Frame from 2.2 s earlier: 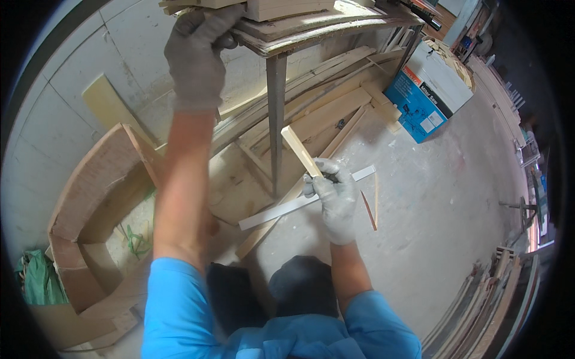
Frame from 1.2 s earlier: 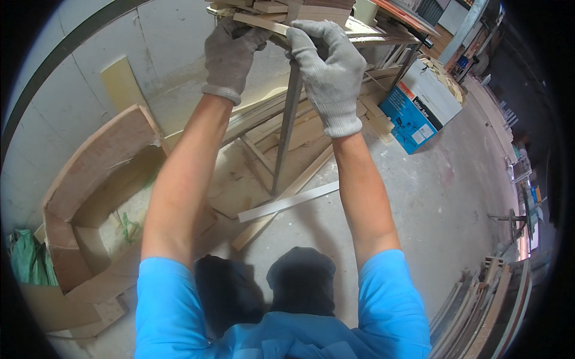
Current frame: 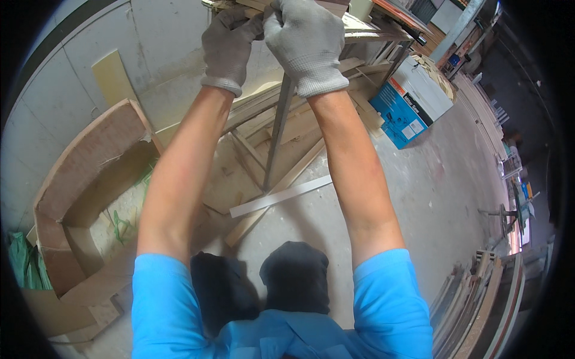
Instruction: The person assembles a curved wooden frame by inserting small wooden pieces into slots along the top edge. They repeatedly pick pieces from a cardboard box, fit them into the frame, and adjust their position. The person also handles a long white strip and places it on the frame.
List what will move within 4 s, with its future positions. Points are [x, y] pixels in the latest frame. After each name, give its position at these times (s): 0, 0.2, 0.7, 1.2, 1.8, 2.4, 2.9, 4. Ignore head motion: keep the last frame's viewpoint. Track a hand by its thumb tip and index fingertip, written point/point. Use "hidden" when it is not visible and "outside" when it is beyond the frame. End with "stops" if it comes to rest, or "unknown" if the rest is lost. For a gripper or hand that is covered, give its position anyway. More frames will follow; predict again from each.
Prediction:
left hand: [266, 15]/[251, 13] [265, 15]/[252, 13] [251, 24]/[249, 16] outside outside outside outside outside
right hand: [277, 11]/[281, 8] [278, 11]/[282, 7] [276, 14]/[290, 8] [279, 22]/[295, 11] [266, 14]/[277, 11] [267, 11]/[278, 7] [264, 10]/[275, 8] [275, 11]/[286, 12]

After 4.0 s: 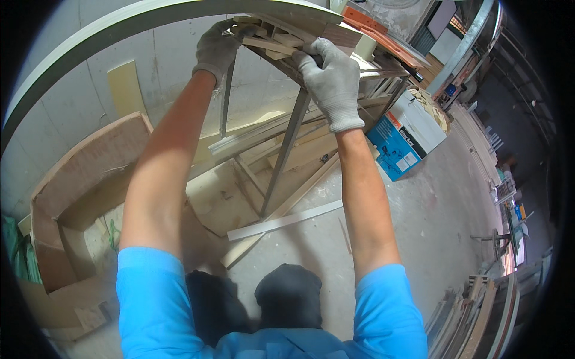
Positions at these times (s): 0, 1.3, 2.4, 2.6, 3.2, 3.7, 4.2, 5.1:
short pale wooden stick: [269, 46] [279, 44] stops
left hand: [256, 30]/[234, 24] [266, 36]/[262, 33] [230, 191]/[230, 189] [230, 208]/[231, 207] [213, 237]/[204, 223] [182, 300]/[172, 295] [154, 288]/[147, 283] [150, 270]/[146, 263]
right hand: [292, 51]/[301, 52] [290, 52]/[303, 57] [394, 332]/[340, 318] [401, 313]/[343, 319] [253, 244]/[223, 211] [192, 265]/[178, 246] [201, 270]/[209, 263] [185, 253]/[183, 244]

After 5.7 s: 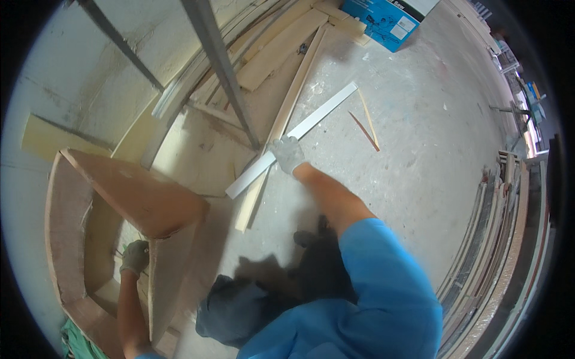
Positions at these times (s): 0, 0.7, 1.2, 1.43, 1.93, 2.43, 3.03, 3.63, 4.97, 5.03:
long white strip: [292, 137] [220, 151] [147, 195] [99, 130] hidden hidden hidden hidden [353, 209] [351, 207]
left hand: [150, 251]/[148, 248] [181, 234]/[147, 212] [66, 218]/[78, 188] unknown
right hand: [279, 154]/[274, 148] [246, 166]/[230, 134] [308, 181]/[298, 153] [401, 155]/[395, 112] unknown

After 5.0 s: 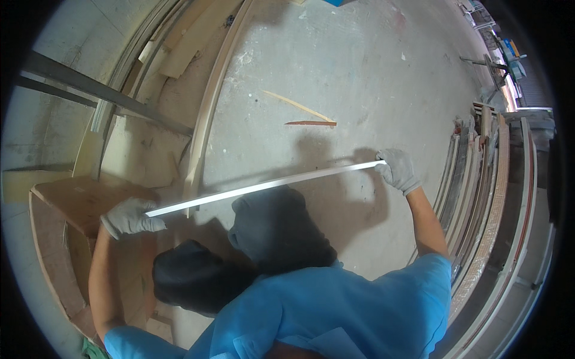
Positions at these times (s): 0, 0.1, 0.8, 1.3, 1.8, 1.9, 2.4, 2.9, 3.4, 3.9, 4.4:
long white strip: [267, 185] [266, 183] [251, 145] [207, 112] [174, 99] [171, 85] [43, 196] hidden hidden hidden hidden
left hand: [165, 226]/[155, 217] [165, 225]/[155, 219] [194, 239]/[198, 250] [237, 154]/[222, 155] [235, 141]/[234, 125] [239, 151]/[235, 120] [38, 223]/[63, 148] unknown
right hand: [373, 166]/[380, 159] [369, 163]/[376, 156] [333, 170]/[344, 174] [257, 142]/[264, 149] [237, 151]/[234, 125] [242, 153]/[241, 122] [221, 216]/[184, 174] unknown

